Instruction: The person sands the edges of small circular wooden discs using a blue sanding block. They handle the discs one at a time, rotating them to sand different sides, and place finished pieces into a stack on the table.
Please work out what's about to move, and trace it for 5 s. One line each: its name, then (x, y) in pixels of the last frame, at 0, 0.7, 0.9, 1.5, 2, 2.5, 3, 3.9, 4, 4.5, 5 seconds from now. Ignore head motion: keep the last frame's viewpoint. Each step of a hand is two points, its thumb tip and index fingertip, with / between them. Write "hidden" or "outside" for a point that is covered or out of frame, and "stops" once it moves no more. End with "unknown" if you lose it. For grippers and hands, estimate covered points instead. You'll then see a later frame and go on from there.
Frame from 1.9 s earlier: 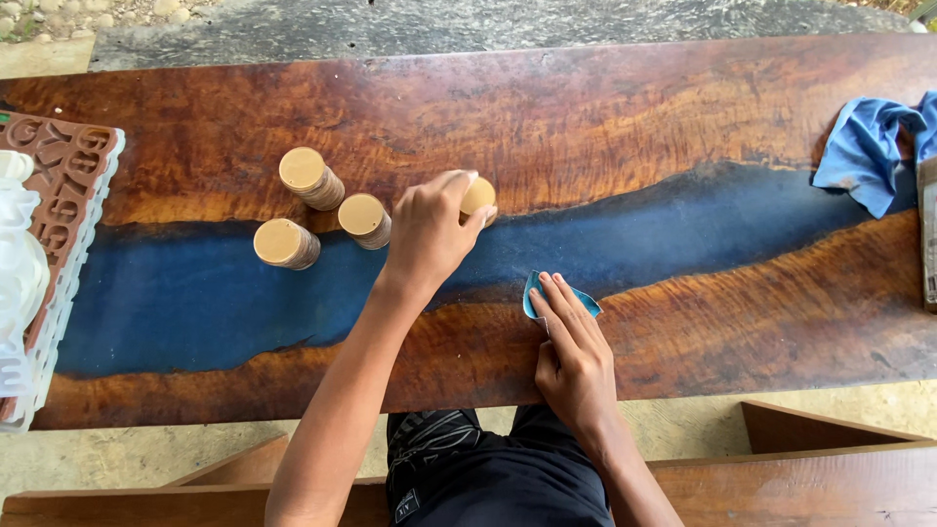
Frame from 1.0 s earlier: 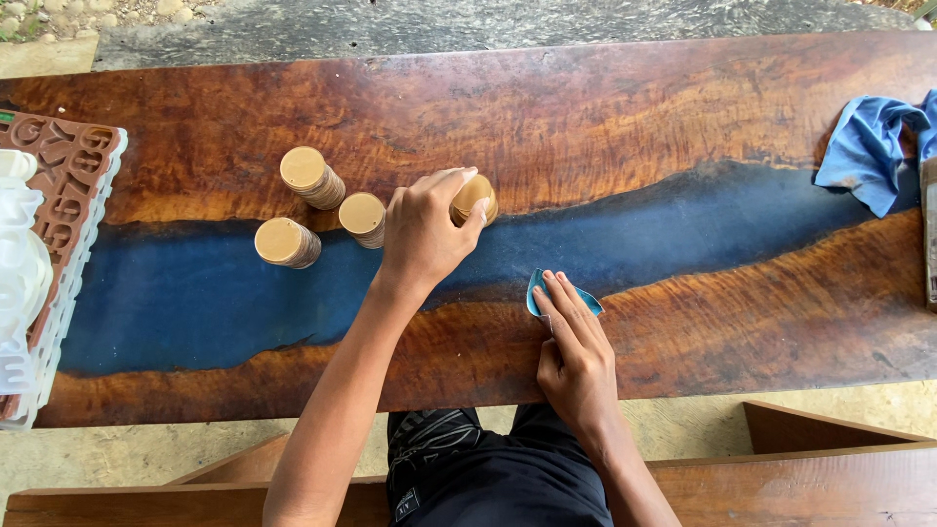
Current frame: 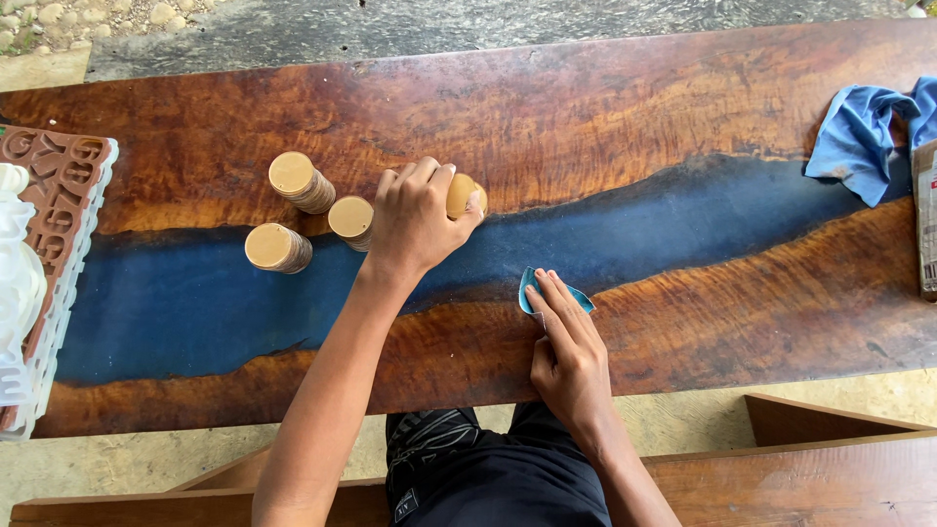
small round tan wooden disc: (464, 195) (471, 270) (466, 295) (469, 314) (469, 314) (460, 325) hidden hidden hidden (454, 321) (458, 321)
blue sandpaper piece: (550, 293) (553, 294) (541, 298) (505, 313) (508, 286) (488, 296) (469, 311) (455, 323) (472, 299) (485, 285) (489, 286)
left hand: (472, 202)/(452, 174) (478, 272)/(481, 230) (472, 298)/(481, 269) (475, 324)/(474, 313) (462, 320)/(469, 308) (456, 317)/(464, 304) (453, 319)/(461, 314) (441, 328)/(455, 333) (456, 322)/(464, 314) (452, 323)/(460, 310) (457, 328)/(457, 309)
right hand: (553, 328)/(525, 290) (556, 328)/(530, 290) (546, 334)/(518, 299) (519, 348)/(486, 313) (508, 320)/(489, 285) (492, 328)/(457, 286) (475, 345)/(432, 306) (458, 352)/(417, 321) (474, 333)/(442, 291) (479, 321)/(457, 274) (485, 323)/(469, 276)

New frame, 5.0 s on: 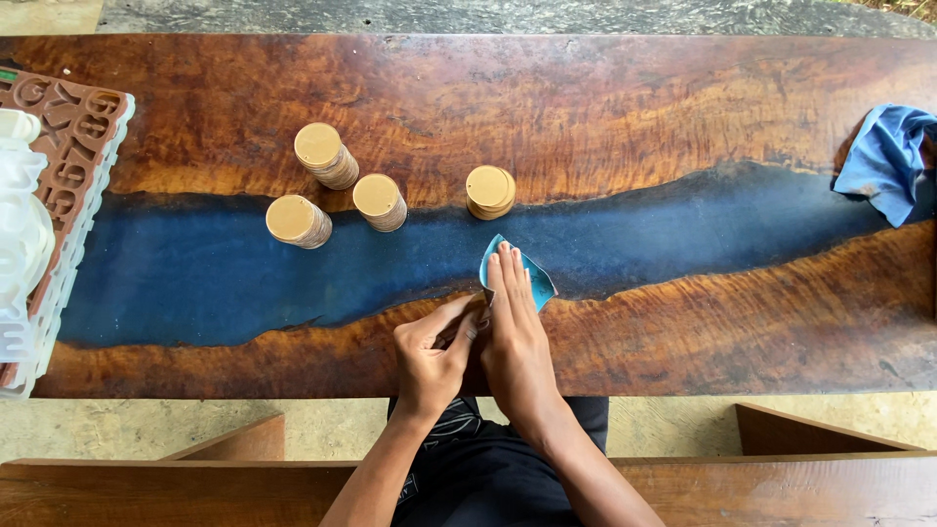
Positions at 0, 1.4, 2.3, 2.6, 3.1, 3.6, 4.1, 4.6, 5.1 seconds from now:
blue sandpaper piece: (514, 274) (519, 268) (532, 260) (531, 265) (508, 268) (485, 284) (472, 297) stops
left hand: (479, 314)/(480, 294) (478, 304)/(483, 286) (470, 301)/(468, 275) (471, 298)/(471, 278) (475, 303)/(462, 315) (464, 305)/(443, 333) (454, 303)/(439, 334) (455, 300)/(443, 333) (461, 310)/(444, 333)
right hand: (506, 311)/(495, 262) (516, 305)/(492, 254) (527, 300)/(511, 243) (530, 315)/(509, 252) (503, 308)/(488, 255) (503, 339)/(460, 281) (458, 339)/(441, 297) (467, 336)/(433, 299) (461, 335)/(444, 295)

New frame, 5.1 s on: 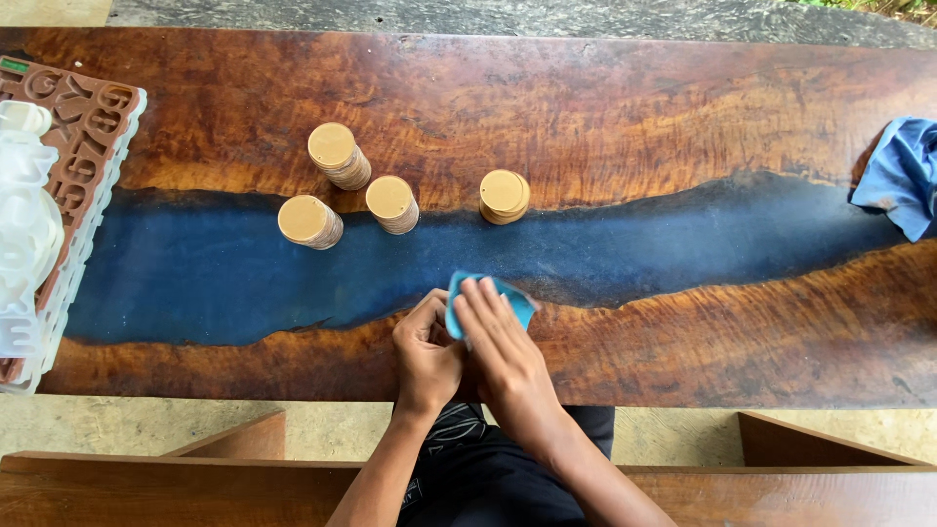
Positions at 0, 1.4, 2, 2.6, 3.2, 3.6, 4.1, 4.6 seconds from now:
blue sandpaper piece: (488, 305) (495, 310) (526, 287) (521, 287) (504, 299) (492, 307) (511, 282) (529, 273)
left hand: (474, 317)/(456, 341) (469, 306)/(479, 320) (490, 308)/(490, 301) (491, 306)/(489, 300) (480, 306)/(476, 297) (478, 308)/(464, 320) (483, 309)/(462, 329) (480, 303)/(467, 277)
right hand: (474, 343)/(459, 303) (479, 349)/(463, 307) (522, 335)/(502, 281) (519, 333)/(501, 278) (514, 350)/(484, 297) (495, 346)/(464, 301) (507, 319)/(488, 274) (525, 308)/(508, 264)

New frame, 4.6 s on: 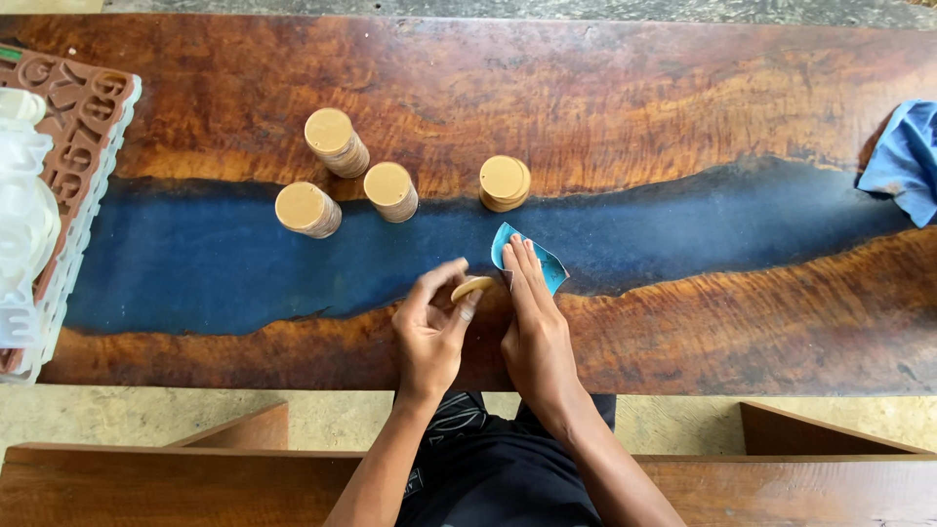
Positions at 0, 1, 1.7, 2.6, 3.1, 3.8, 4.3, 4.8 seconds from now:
blue sandpaper piece: (527, 261) (484, 294) (505, 271) (504, 266) (482, 286) (481, 279) (481, 279) (503, 271)
left hand: (478, 291)/(465, 265) (468, 302)/(468, 306) (482, 296)/(461, 318) (472, 285)/(465, 277) (472, 296)/(457, 315) (464, 295)/(446, 321) (470, 294)/(449, 319) (484, 301)/(462, 316)
right hand: (524, 295)/(506, 251) (482, 329)/(448, 290) (498, 310)/(488, 263) (507, 310)/(494, 257) (492, 328)/(455, 283) (479, 316)/(457, 273) (487, 320)/(459, 272) (506, 316)/(496, 265)

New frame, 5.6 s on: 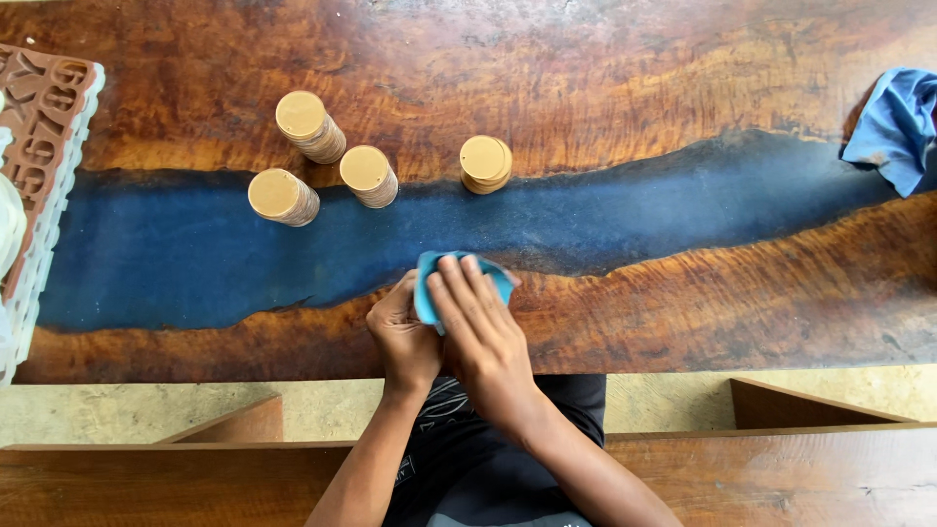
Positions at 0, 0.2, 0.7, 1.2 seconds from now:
blue sandpaper piece: (461, 288) (495, 253) (474, 275) (484, 277)
left hand: (441, 281)/(452, 287) (464, 285)/(457, 274) (454, 277)/(436, 274) (462, 277)/(454, 274)
right hand: (455, 316)/(429, 280) (492, 299)/(481, 248) (469, 315)/(451, 269) (484, 314)/(453, 272)

